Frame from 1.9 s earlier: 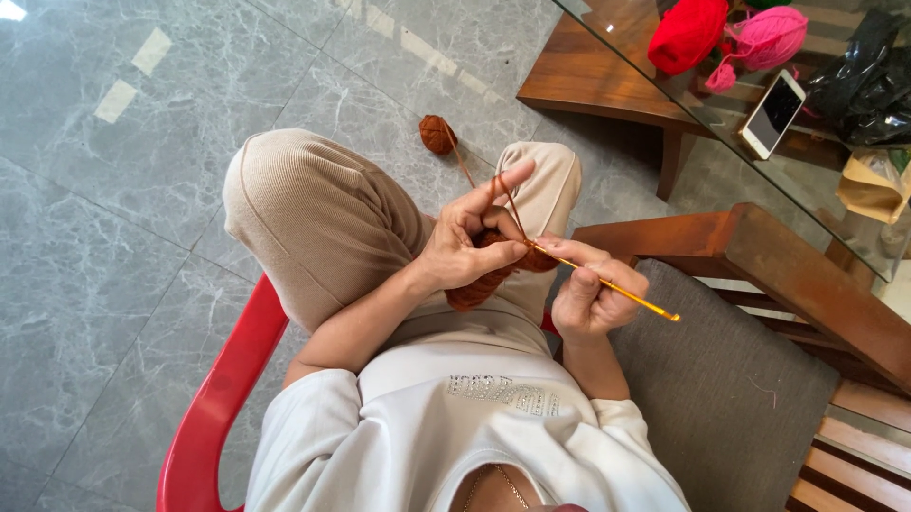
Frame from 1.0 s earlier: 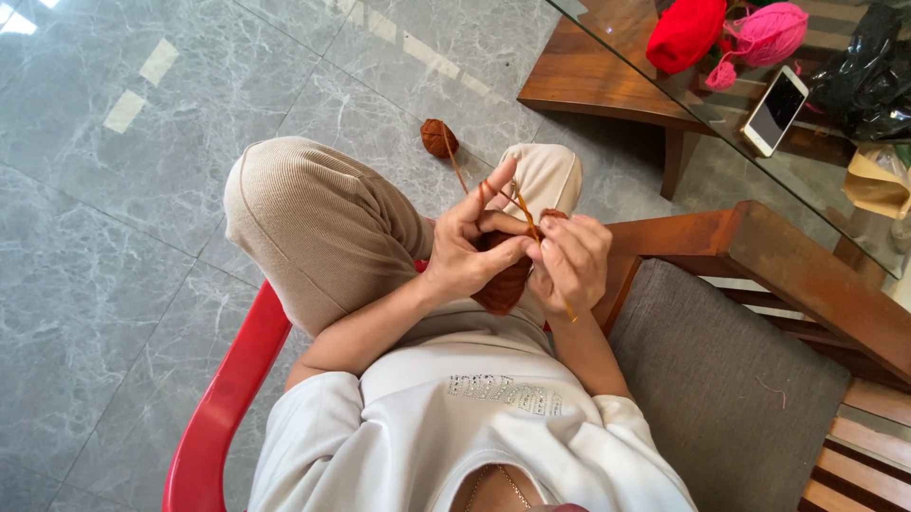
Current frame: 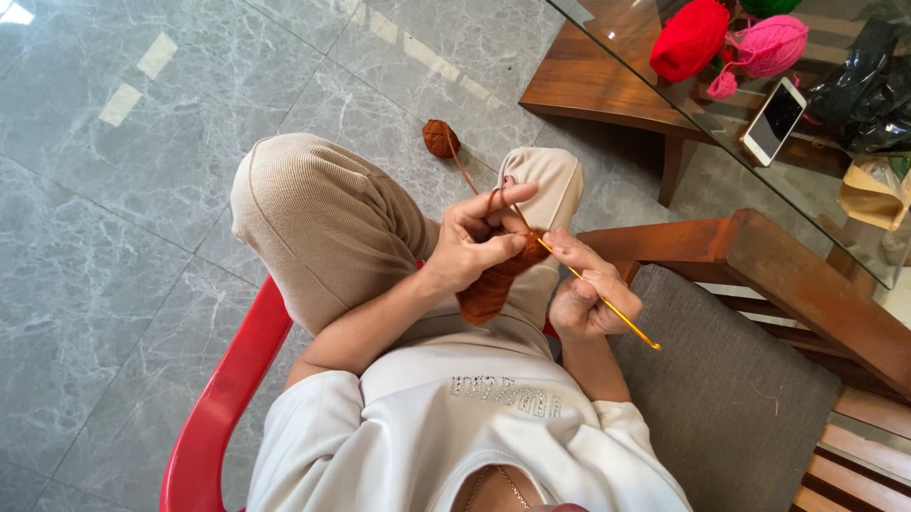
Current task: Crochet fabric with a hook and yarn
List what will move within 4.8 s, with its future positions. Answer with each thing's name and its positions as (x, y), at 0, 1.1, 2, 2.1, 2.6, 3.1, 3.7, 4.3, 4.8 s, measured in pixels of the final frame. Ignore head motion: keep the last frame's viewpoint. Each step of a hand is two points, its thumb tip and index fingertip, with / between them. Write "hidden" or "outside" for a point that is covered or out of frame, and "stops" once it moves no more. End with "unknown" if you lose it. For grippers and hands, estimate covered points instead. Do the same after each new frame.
gold crochet hook: (595, 292) (633, 228) (595, 238) (604, 224) (619, 218) (635, 257) (558, 183) (621, 230) (622, 218)
rust-brown crocheted fabric: (494, 283) (554, 295) (513, 288) (513, 285) (499, 286) (492, 243) (496, 228) (497, 243) (515, 268)
left hand: (530, 245)/(531, 185) (534, 278)/(559, 225) (544, 251)/(537, 175) (538, 251)/(534, 177) (544, 253)/(567, 191) (555, 202)/(598, 151) (540, 172)/(535, 117) (533, 217)/(559, 186) (553, 236)/(560, 213)
right hand: (588, 296)/(586, 279) (635, 218)/(627, 228) (603, 243)/(594, 231) (609, 221)/(593, 219) (632, 214)/(615, 219) (610, 220)/(585, 212) (546, 180)/(553, 172) (603, 218)/(605, 222) (616, 209)/(615, 212)

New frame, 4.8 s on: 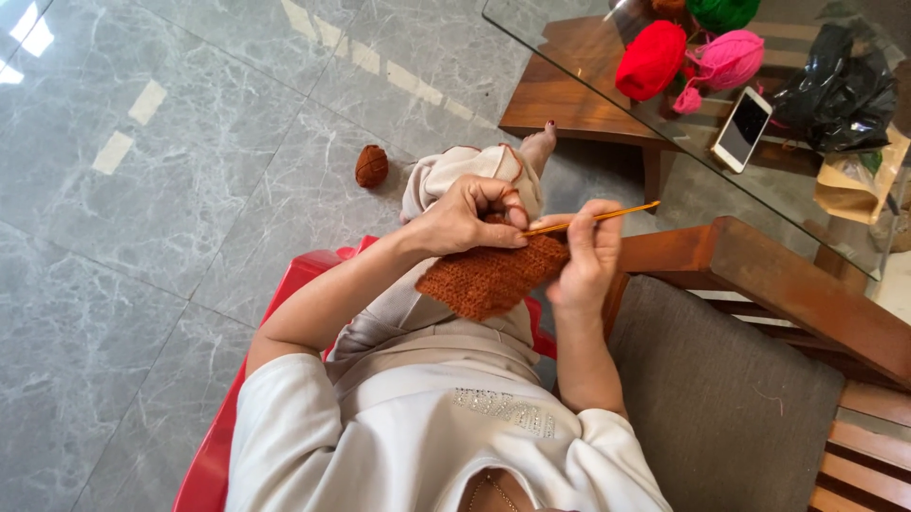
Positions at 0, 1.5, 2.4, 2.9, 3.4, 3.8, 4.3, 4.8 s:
gold crochet hook: (591, 219) (588, 263) (572, 226) (568, 245) (553, 247) (566, 258) (571, 274) (597, 277)
rust-brown crocheted fabric: (492, 276) (471, 272) (475, 290) (487, 286) (483, 286) (477, 276) (476, 278) (462, 281)
left hand: (527, 242)/(531, 219) (517, 234)/(516, 151) (511, 248)/(535, 190) (539, 247)/(534, 161) (525, 235)/(523, 169) (514, 223)/(510, 160) (511, 224)/(513, 170) (522, 257)/(540, 190)
right hand: (584, 211)/(584, 214) (578, 255)/(577, 253) (578, 222)/(573, 222) (552, 235)/(558, 232) (541, 244)/(543, 235) (554, 256)/(558, 248) (565, 279)/(564, 266) (585, 275)/(583, 270)

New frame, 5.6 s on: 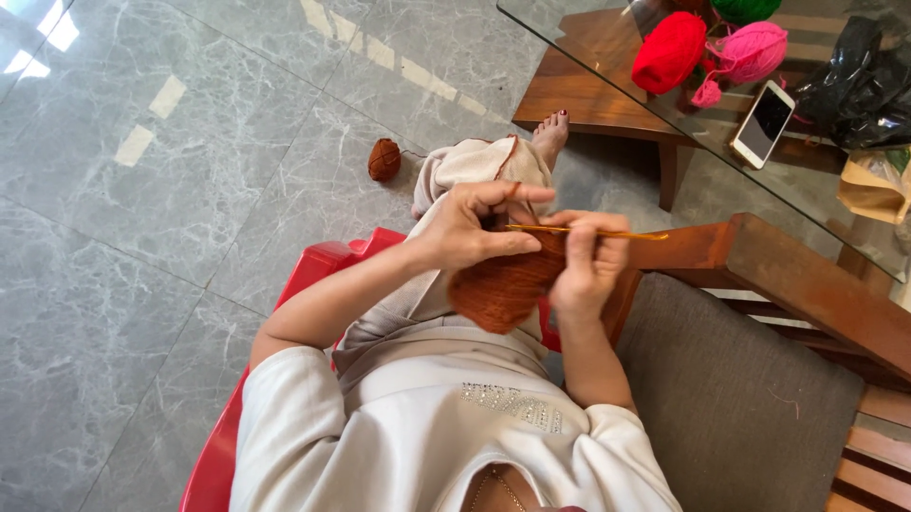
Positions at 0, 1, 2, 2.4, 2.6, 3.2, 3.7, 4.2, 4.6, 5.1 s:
gold crochet hook: (587, 232) (727, 233) (564, 180) (566, 179) (567, 178) (573, 179) (564, 177) (561, 186) stops
rust-brown crocheted fabric: (505, 282) (633, 272) (481, 223) (480, 225) (479, 222) (489, 217) (481, 215) (466, 213) (483, 222) (491, 222)
left hand: (538, 250)/(550, 193) (300, 143)/(336, 57) (426, 195)/(443, 164) (454, 187)/(441, 182) (436, 186)/(425, 184) (498, 267)/(498, 187) (439, 179)/(440, 195) (399, 168)/(405, 180) (435, 187)/(431, 190) (485, 254)/(451, 185)
right hand: (582, 225)/(578, 226) (730, 222)/(732, 231) (558, 176)/(559, 178) (564, 172)/(563, 176) (564, 172)/(563, 175) (569, 174)/(566, 179) (560, 168)/(558, 173) (562, 180)/(558, 183) stops

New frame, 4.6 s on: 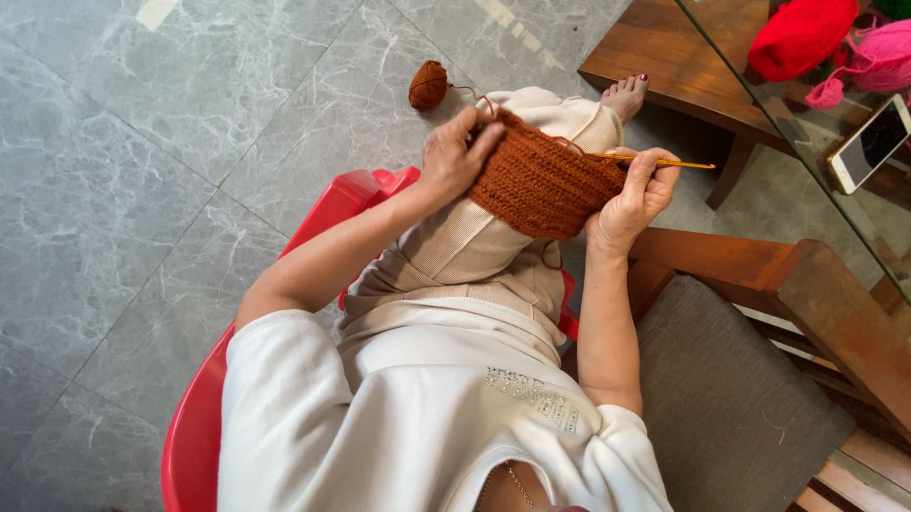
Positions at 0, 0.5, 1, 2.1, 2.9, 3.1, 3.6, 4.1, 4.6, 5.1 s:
gold crochet hook: (648, 161) (648, 167) (656, 174) (743, 272) (712, 261) (709, 248) (632, 276) (666, 221) (686, 243) (676, 285)
rust-brown crocheted fabric: (544, 181) (557, 184) (560, 192) (602, 270) (602, 288) (588, 284) (544, 263) (539, 267) (523, 256) (549, 238)
left hand: (499, 129)/(493, 131) (543, 219)/(521, 131) (532, 159)/(537, 124) (569, 194)/(553, 230) (588, 209)/(543, 196) (564, 223)/(573, 249) (622, 245)/(604, 82) (605, 261)/(643, 101) (584, 252)/(660, 154) (578, 242)/(654, 161)
right hand: (651, 153)/(646, 156) (650, 157)/(642, 161) (655, 164)/(647, 169) (737, 274)/(724, 266) (718, 267)/(694, 261) (722, 253)/(698, 249) (605, 247)/(628, 249) (684, 219)/(671, 220) (694, 237)/(684, 239) (663, 246)/(656, 261)

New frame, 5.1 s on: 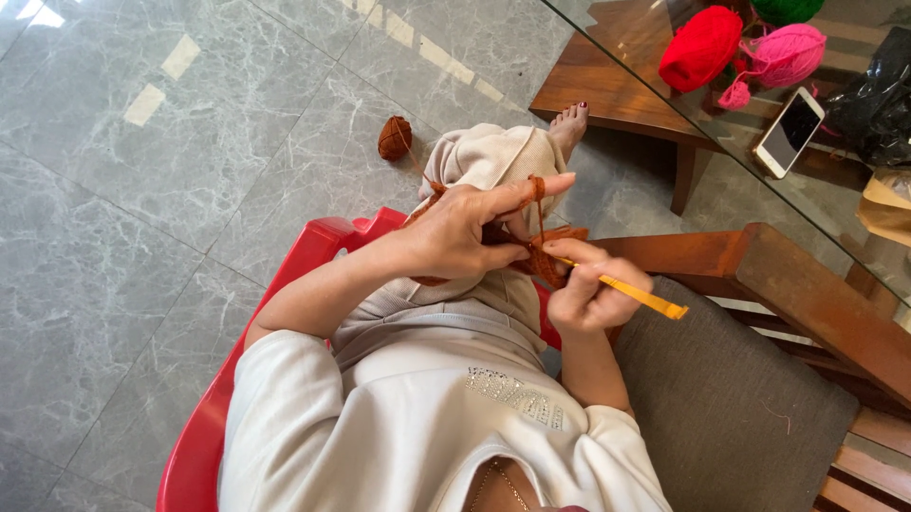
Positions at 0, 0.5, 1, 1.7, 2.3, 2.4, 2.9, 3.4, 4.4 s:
gold crochet hook: (615, 283) (565, 271) (625, 280) (635, 266) (553, 270) (559, 264) (580, 238) (610, 266) (607, 242)
rust-brown crocheted fabric: (495, 256) (490, 276) (484, 278) (507, 289) (493, 283) stops
left hand: (523, 257)/(567, 176) (547, 246)/(548, 150) (529, 256)/(568, 171) (552, 253)/(569, 169) (542, 233)/(532, 148) (545, 236)/(517, 132) (557, 247)/(512, 132) (545, 229)/(517, 118) (555, 243)/(557, 152)
right hand: (596, 250)/(595, 264) (551, 272)/(565, 271) (624, 269)/(623, 273) (639, 265)/(637, 264) (533, 259)/(542, 261) (541, 253)/(553, 257) (583, 237)/(582, 236) (615, 271)/(612, 260) (613, 246)/(607, 241)

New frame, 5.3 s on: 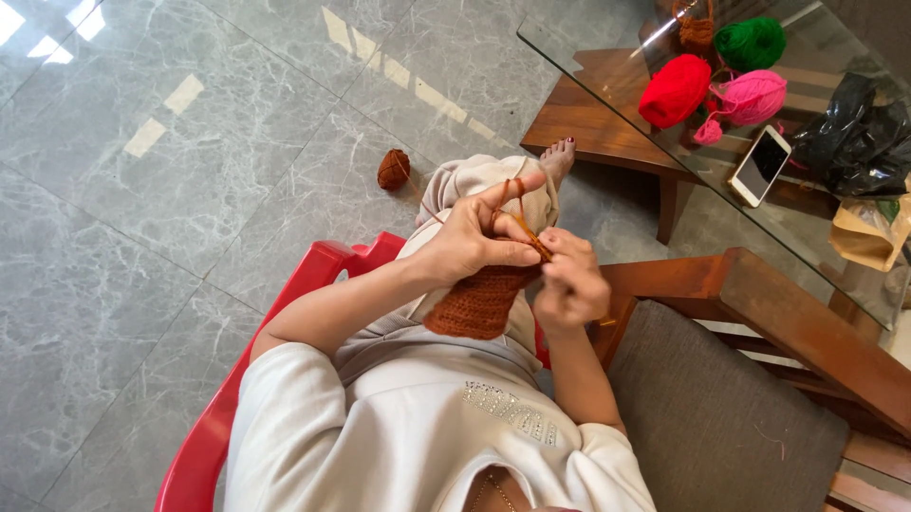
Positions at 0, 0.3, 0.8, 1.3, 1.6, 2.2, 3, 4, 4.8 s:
gold crochet hook: (561, 272) (598, 289) (611, 293) (578, 267) (567, 267) (575, 278) (601, 299) (581, 262) (599, 270)
rust-brown crocheted fabric: (480, 299) (477, 296) (473, 297) (493, 311) (497, 288) (489, 292) (482, 291) (497, 297) (533, 326)
left hand: (537, 265)/(540, 176) (537, 266)/(545, 173) (530, 258)/(558, 196) (542, 272)/(559, 205) (550, 256)/(552, 178) (541, 254)/(537, 176) (532, 251)/(548, 206) (541, 267)/(534, 178) (520, 221)/(511, 205)
right hand: (550, 273)/(547, 266) (595, 296)/(594, 285) (610, 290)/(608, 286) (583, 269)/(577, 263) (554, 270)/(556, 265) (564, 279)/(567, 266) (596, 300)/(599, 290) (590, 260)/(583, 258) (610, 260)/(600, 265)

